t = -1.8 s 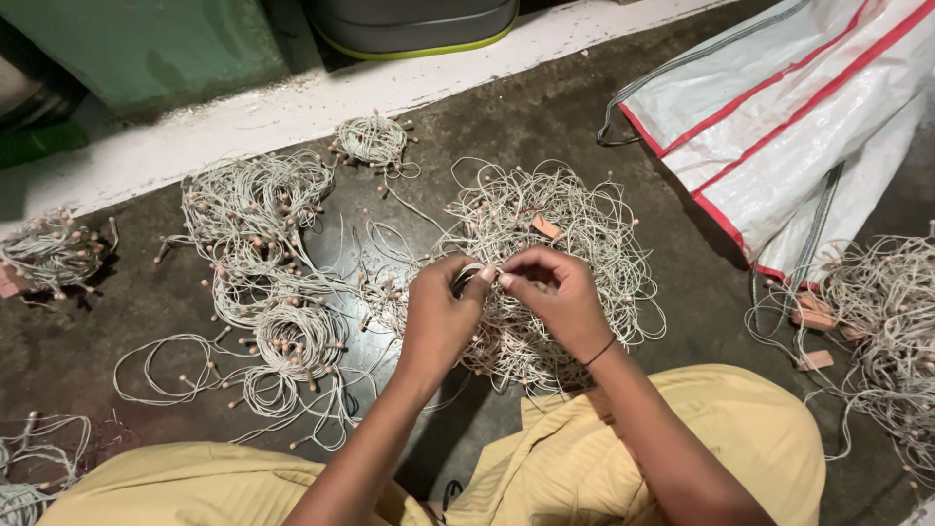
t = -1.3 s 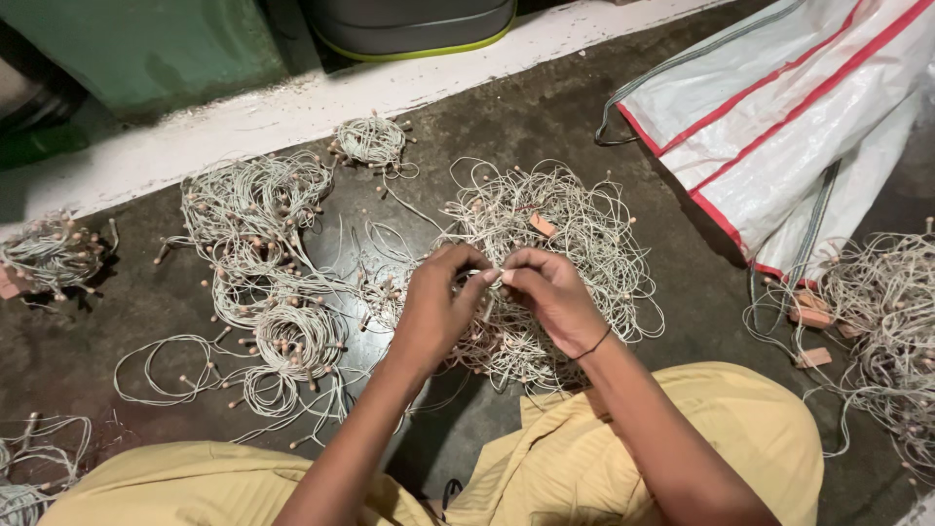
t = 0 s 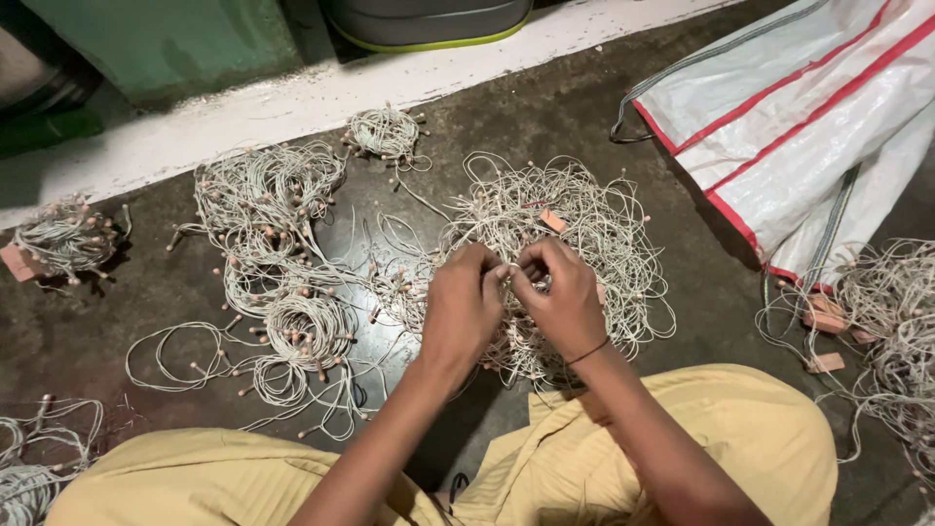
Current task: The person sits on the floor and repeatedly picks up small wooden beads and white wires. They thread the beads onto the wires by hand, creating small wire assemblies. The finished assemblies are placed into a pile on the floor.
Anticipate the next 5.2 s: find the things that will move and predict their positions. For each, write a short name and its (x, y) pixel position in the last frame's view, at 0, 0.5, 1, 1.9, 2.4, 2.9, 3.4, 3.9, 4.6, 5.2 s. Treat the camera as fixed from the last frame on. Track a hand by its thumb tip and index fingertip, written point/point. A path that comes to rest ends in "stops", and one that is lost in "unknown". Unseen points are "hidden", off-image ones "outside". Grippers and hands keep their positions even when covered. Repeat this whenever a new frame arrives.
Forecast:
white wire strand with small beads: (510, 272) (502, 267) (511, 278) (501, 279) (500, 265) (504, 263) (514, 269) (523, 264) (527, 255) (528, 269)
left hand: (496, 267)/(494, 269) (487, 262)/(488, 261) (495, 278)/(497, 273) (486, 272)/(487, 272) (483, 254)/(482, 264) (479, 255)/(481, 269) (509, 270)/(498, 272) (516, 263)/(508, 266) (487, 272)/(510, 252) (517, 277)/(518, 264)
right hand: (514, 270)/(524, 264) (514, 269)/(510, 266) (521, 287)/(524, 276) (509, 285)/(521, 271) (527, 264)/(526, 264) (533, 257)/(535, 257) (530, 265)/(535, 254) (537, 255)/(543, 254) stops

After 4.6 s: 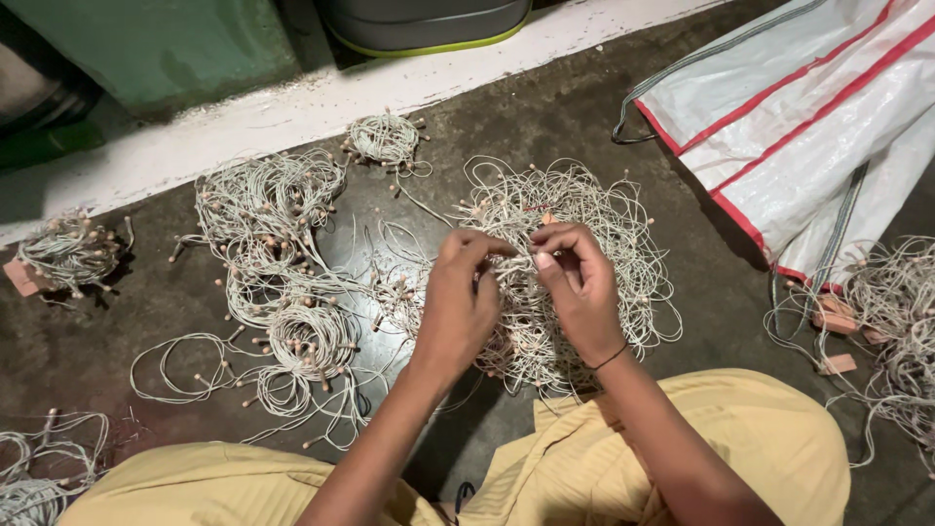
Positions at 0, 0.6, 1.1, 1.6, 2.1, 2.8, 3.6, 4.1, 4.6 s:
white wire strand with small beads: (526, 256) (527, 270) (519, 270) (510, 264) (487, 281) (504, 271) (509, 265) (491, 270) (483, 274)
left hand: (486, 274)/(508, 253) (515, 279)/(517, 265) (518, 278)/(504, 277) (501, 263)/(496, 267) (485, 255)/(489, 267) (497, 266)/(488, 243) (499, 257)/(500, 254) (480, 255)/(479, 248) (471, 249)/(472, 255)
right hand: (540, 258)/(542, 256) (535, 261)/(546, 250) (528, 260)/(534, 246) (521, 264)/(522, 260) (498, 303)/(497, 294) (514, 271)/(523, 272) (517, 272)/(520, 271) (497, 286)/(497, 274) (495, 289)/(504, 275)

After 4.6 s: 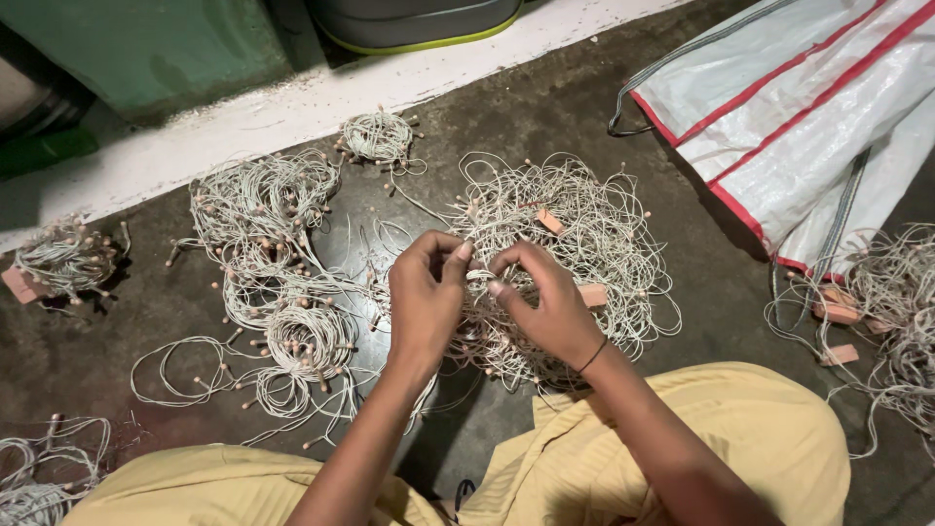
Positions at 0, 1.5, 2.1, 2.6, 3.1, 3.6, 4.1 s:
white wire strand with small beads: (479, 272) (497, 284) (497, 301) (497, 284) (499, 277) (499, 280) (491, 282)
left hand: (467, 247)/(468, 253) (372, 240)/(362, 247) (120, 291)/(114, 285) (471, 278)/(460, 238) (481, 287)/(481, 289) (483, 280)/(487, 275) (482, 287)/(483, 284)
right hand: (492, 286)/(500, 272) (509, 287)/(510, 276) (503, 301)/(505, 289) (503, 291)/(506, 274) (517, 273)/(528, 261) (515, 283)/(518, 272) (498, 287)/(501, 278)

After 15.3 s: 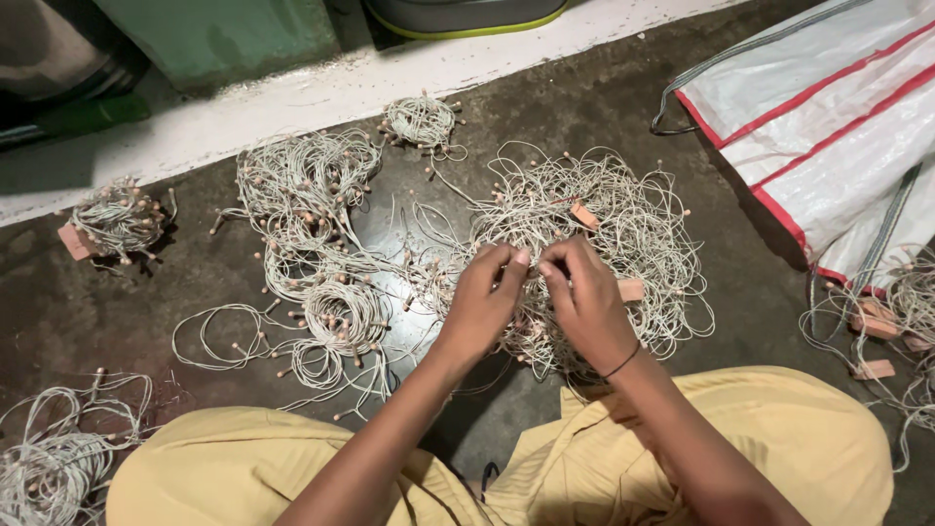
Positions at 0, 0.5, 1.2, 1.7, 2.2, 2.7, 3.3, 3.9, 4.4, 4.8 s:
left hand: (526, 256)/(519, 276) (520, 261)/(518, 264) (525, 265)/(521, 274) (530, 269)/(526, 276) (510, 261)/(510, 269) (522, 260)/(517, 262) (530, 263)/(531, 279) (514, 254)/(510, 259) (516, 265)/(516, 265) (522, 266)/(521, 263)
right hand: (544, 266)/(550, 262) (538, 271)/(539, 269) (542, 271)/(539, 267) (543, 271)/(540, 268) (539, 276)/(534, 267) (539, 276)/(542, 271) (545, 274)/(548, 262) (536, 276)/(530, 270) (539, 279)/(529, 280) (544, 274)/(530, 271)

